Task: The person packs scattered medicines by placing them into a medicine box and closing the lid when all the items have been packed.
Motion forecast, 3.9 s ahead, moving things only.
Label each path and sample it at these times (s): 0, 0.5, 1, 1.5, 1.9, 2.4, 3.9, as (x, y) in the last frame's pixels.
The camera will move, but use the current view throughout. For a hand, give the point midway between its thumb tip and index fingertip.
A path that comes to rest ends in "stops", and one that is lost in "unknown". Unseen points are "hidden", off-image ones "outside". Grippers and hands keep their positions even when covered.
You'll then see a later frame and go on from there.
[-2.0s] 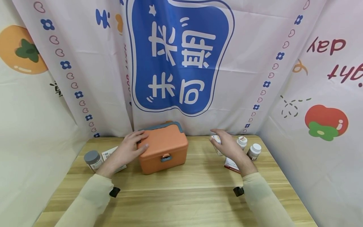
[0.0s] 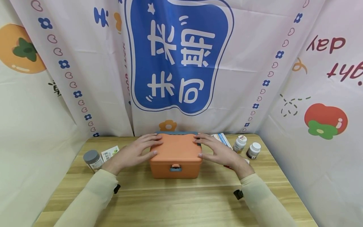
orange plastic medicine box with hinged lid: (176, 156) (176, 155) (176, 155) (176, 155) (177, 156) (179, 157) (182, 161)
left hand: (155, 148) (152, 151) (149, 153) (149, 150) (151, 151) (152, 151) (154, 146)

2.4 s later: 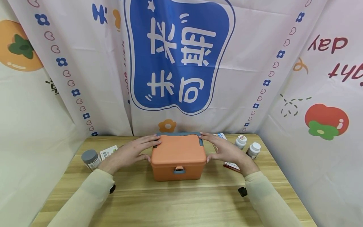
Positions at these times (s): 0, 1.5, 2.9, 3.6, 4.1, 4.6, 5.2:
left hand: (152, 151) (154, 146) (152, 130) (151, 124) (151, 120) stops
right hand: (197, 148) (199, 143) (202, 129) (202, 123) (202, 120) stops

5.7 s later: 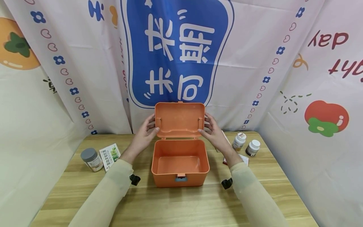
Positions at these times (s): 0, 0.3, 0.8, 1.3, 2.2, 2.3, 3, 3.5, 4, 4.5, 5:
left hand: (153, 121) (154, 121) (154, 123) (153, 125) (153, 129) (153, 129) (153, 132) stops
right hand: (197, 121) (196, 122) (196, 123) (195, 125) (194, 129) (194, 129) (194, 131) (194, 132) (194, 132) (196, 132) (198, 133)

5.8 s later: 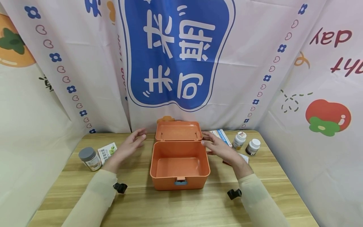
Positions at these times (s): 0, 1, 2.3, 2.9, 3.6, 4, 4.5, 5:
left hand: (141, 132) (119, 126) (87, 126) (78, 132) (84, 142) (88, 148) (90, 151) (86, 150)

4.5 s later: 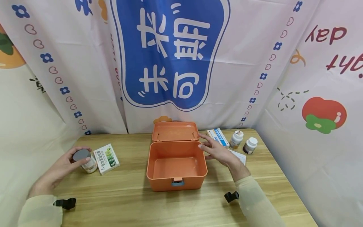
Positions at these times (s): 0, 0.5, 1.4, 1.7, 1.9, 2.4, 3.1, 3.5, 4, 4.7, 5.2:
medicine bottle with gray cap: (86, 161) (84, 159) (83, 157) (83, 155) (84, 154) (91, 149) (103, 145) (109, 143) (118, 141) (129, 139) (139, 138)
left hand: (85, 153) (81, 152) (76, 146) (76, 145) (78, 144) (83, 141) (96, 136) (102, 135) (111, 133) (123, 131) (133, 130)

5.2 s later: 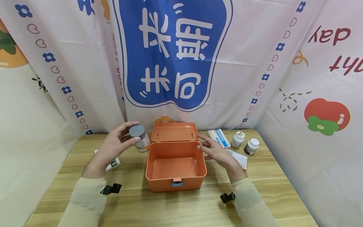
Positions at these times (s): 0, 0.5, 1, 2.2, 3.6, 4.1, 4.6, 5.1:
medicine bottle with gray cap: (140, 138) (150, 140) (157, 144) (162, 152) (162, 158) stops
left hand: (135, 130) (146, 133) (153, 137) (159, 148) (157, 145) (151, 139) (142, 135) (131, 132)

